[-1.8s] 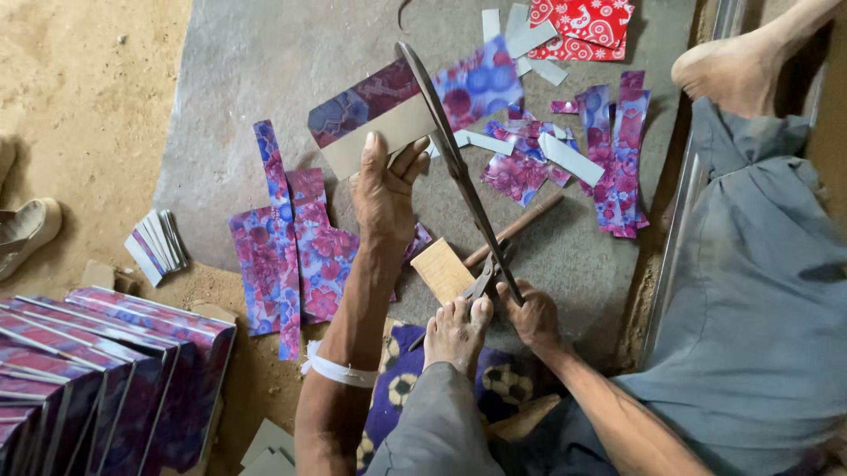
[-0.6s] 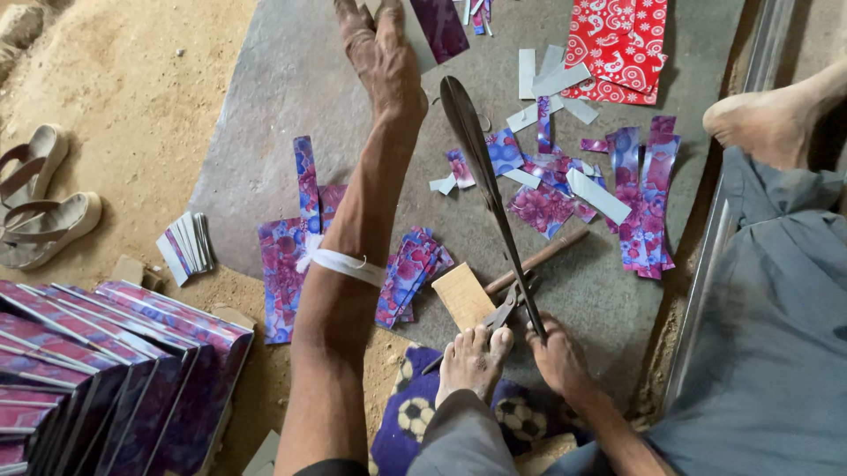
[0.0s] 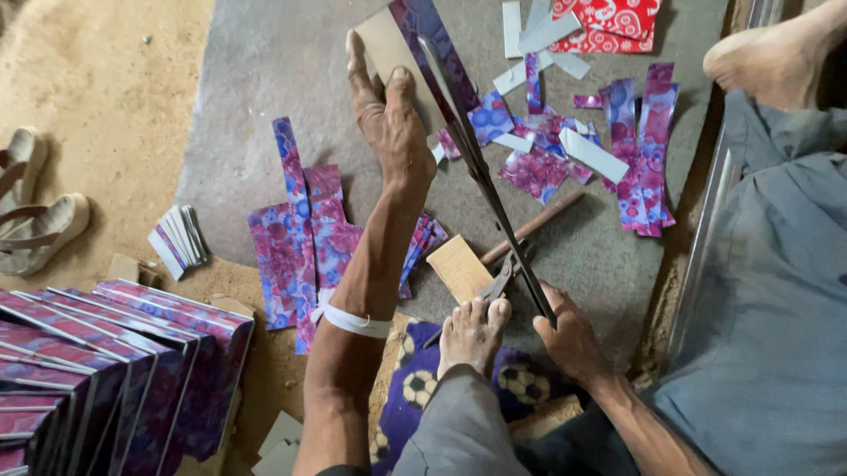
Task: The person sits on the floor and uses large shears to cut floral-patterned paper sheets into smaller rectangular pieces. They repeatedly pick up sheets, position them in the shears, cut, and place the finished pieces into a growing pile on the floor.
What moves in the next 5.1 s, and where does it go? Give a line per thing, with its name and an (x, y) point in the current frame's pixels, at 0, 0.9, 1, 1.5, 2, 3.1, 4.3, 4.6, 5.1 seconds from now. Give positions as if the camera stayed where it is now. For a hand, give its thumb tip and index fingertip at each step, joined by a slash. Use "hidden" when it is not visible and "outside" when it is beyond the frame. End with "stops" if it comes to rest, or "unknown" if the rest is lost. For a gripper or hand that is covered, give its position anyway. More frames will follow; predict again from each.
grey rectangular template: (394, 63) (410, 63) (408, 64) (438, 119) (400, 242) (510, 224) outside (401, 52) (422, 74)
small floral paper piece: (434, 56) (448, 57) (446, 49) (466, 100) (420, 227) (407, 248) stops
floral paper piece with blue circles: (484, 122) (484, 122) (484, 122) (484, 122) (484, 122) (592, 158) outside (444, 40) (463, 60)
left hand: (401, 76)/(353, 35) (412, 69)/(360, 34) (412, 67)/(356, 29) (440, 121)/(395, 87) (417, 247)/(387, 224) (493, 235)/(487, 215) outside (400, 74)/(348, 9) (414, 91)/(370, 33)
right hand: (542, 317)/(538, 282) (520, 286)/(529, 293) (521, 290)/(528, 290) (519, 284)/(528, 291) (545, 223)/(556, 199) (638, 202)/(644, 166) (532, 297)/(537, 284) (546, 314)/(546, 278) (539, 307)/(538, 289)

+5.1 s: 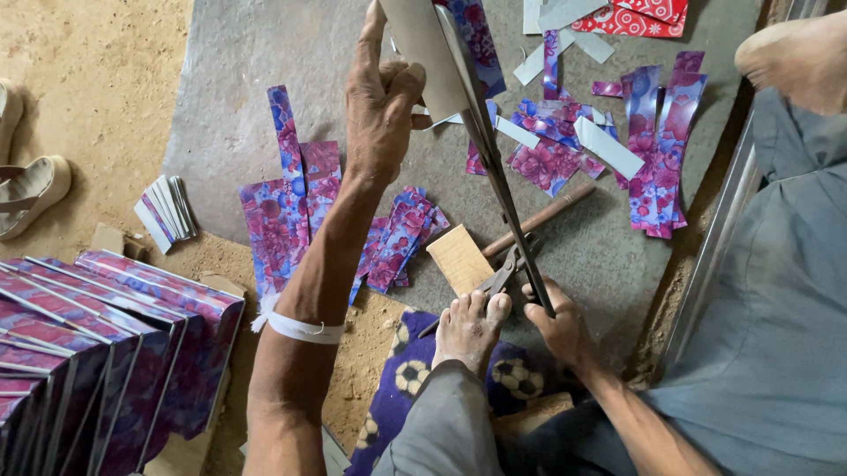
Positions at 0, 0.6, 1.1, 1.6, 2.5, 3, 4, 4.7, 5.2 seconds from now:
grey rectangular template: (426, 56) (446, 107) (429, 109) (411, 104) (389, 217) (387, 247) (390, 248) (372, 247) (376, 250)
floral paper piece with blue circles: (471, 42) (488, 82) (428, 47) (415, 103) (398, 239) (406, 232) stops
left hand: (416, 74)/(370, 5) (437, 128)/(399, 62) (416, 130)/(396, 66) (381, 97)/(426, 66) (374, 228)/(384, 225) (402, 265)/(372, 234) (410, 265)/(380, 246) (396, 261)/(361, 245) (398, 262)/(363, 246)
right hand: (532, 306)/(533, 287) (534, 308)/(536, 277) (521, 283)/(526, 287) (533, 308)/(535, 278) (522, 298)/(526, 284) (466, 143)/(497, 116) (605, 109)/(610, 106) (525, 59)/(522, 63) (495, 173)/(499, 176)

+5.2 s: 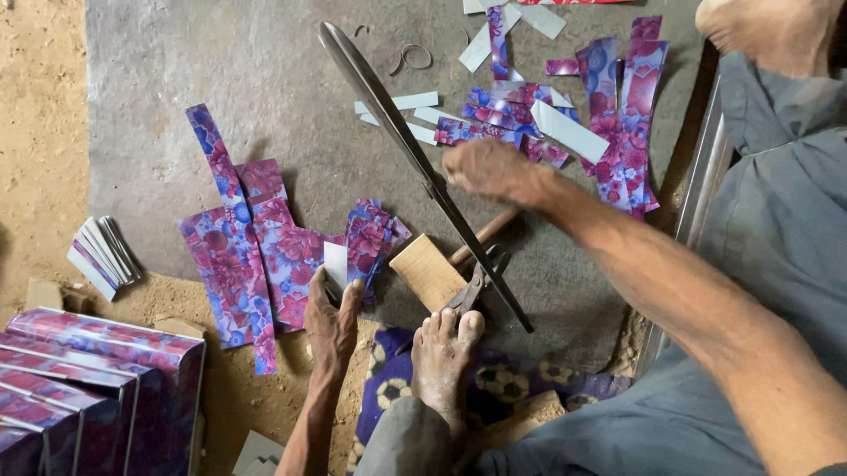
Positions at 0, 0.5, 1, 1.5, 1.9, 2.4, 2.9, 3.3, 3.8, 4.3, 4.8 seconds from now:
large metal shears: (434, 185) (434, 185) (434, 185) (434, 185) (434, 185) (434, 185) (434, 185) (456, 153) (452, 174) (446, 173) (437, 185)
grey rectangular template: (335, 270) (431, 275) (570, 266) (482, 301) (419, 280) (398, 273) (421, 264) outside (334, 118) (342, 125) (354, 217)
long floral paper strip: (241, 235) (241, 235) (241, 235) (263, 213) (376, 129) (256, 97) (348, 50) outside (472, 15) (461, 32) (524, 65)
left hand: (359, 281)/(321, 266) (451, 301)/(415, 269) (300, 308)/(259, 302) (308, 313)/(311, 293) (419, 320)/(423, 286) (386, 253)/(382, 235) (406, 263)/(406, 216) outside (327, 113)/(352, 57) (335, 119)/(361, 66) (360, 235)/(352, 226)
right hand: (452, 170)/(457, 173) (494, 281)/(487, 261) (585, 265)/(588, 271) (496, 304)/(491, 265) (430, 276)/(424, 259) (434, 330)/(432, 292) (454, 326)/(472, 303) (502, 286)/(514, 270) (518, 304)/(520, 268) (508, 292)/(509, 282) (534, 239)/(548, 207)

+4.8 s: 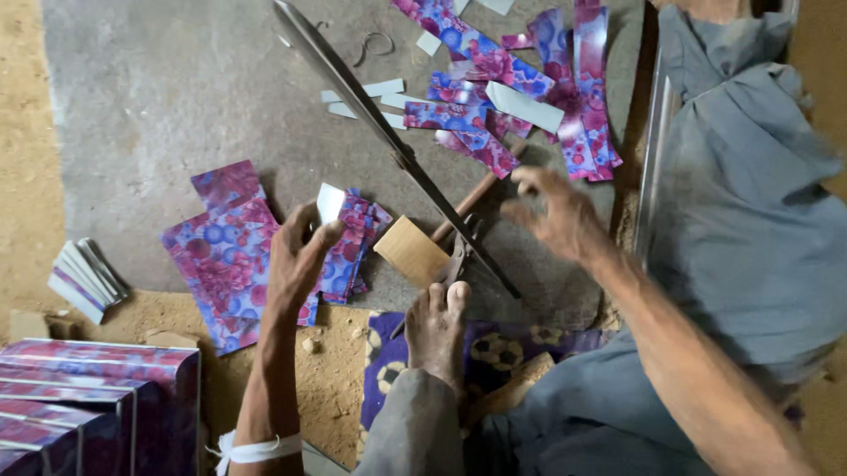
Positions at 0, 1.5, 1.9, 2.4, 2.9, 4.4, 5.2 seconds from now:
grey rectangular template: (328, 209) (447, 209) (454, 216) (207, 4) (318, 115) (366, 240) (443, 215)
long floral paper strip: (474, 46) (382, 31) (421, 30) outside (433, 20) (482, 72) (419, 114)
left hand: (336, 225)/(328, 219) (448, 195)/(438, 160) (449, 217)/(425, 167) (187, 25)/outside (301, 131)/(318, 66) (375, 249)/(355, 202) (444, 231)/(421, 180)
right hand: (504, 211)/(514, 180) (484, 291)/(486, 243) (474, 287)/(486, 265) (486, 264)/(486, 243) (495, 286)/(491, 247) (516, 133)/(511, 132) (472, 284)/(480, 246)

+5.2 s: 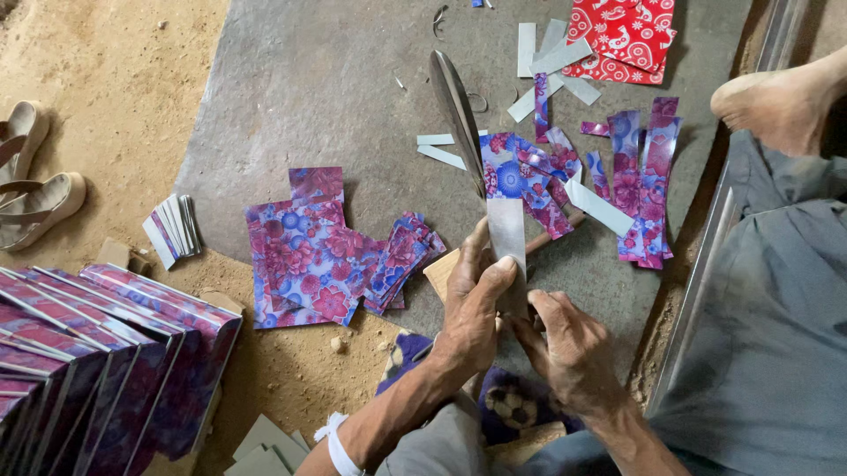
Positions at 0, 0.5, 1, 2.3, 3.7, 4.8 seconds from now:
grey rectangular template: (507, 254) (404, 74) (419, 127) (419, 153) (302, 275) (278, 214)
long floral paper strip: (504, 167) (452, 1) (491, 95) hidden hidden hidden
left hand: (506, 266)/(493, 220) (382, 107)/(377, 36) (396, 143)/(426, 95) (398, 175)/(412, 128) (313, 284)/(289, 270) (290, 235)/(266, 208)
right hand: (515, 324)/(534, 290) (519, 329)/(540, 303) (530, 334)/(533, 306) (508, 308)/(509, 308) (519, 327)/(532, 305) (532, 312)/(543, 286)

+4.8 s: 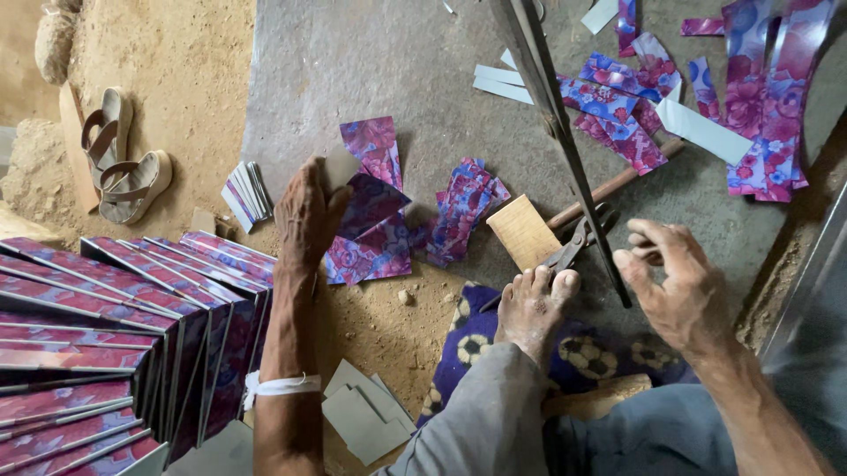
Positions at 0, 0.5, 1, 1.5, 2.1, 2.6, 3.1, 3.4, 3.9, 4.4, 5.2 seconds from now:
grey rectangular template: (337, 172) (344, 166) (571, 120) (569, 262) (569, 215) (556, 187) (557, 195) (592, 204) (590, 198) (579, 203) (550, 214)
large floral paper sheet: (364, 209) (373, 213) (577, 239) (715, 153) (638, 167) (612, 138) (606, 142) (618, 162) (608, 171) (609, 174) (623, 162)
left hand: (351, 192)/(325, 166) (360, 179)/(335, 156) (565, 172)/(549, 129) (551, 245)/(561, 240) (532, 204)/(533, 214) (525, 196)/(525, 204) (524, 203)/(513, 174) (545, 235)/(536, 210) (552, 237)/(530, 186) (530, 213)/(528, 185) (512, 214)/(506, 190)
right hand: (618, 259)/(633, 228) (576, 287)/(582, 256) (617, 224)/(610, 213) (676, 232)/(650, 232) (597, 260)/(580, 262) (553, 224)/(578, 181) (567, 228)/(581, 193) (592, 244)/(610, 201) (589, 238)/(604, 197) (583, 227)/(609, 191) (556, 253)/(581, 211)

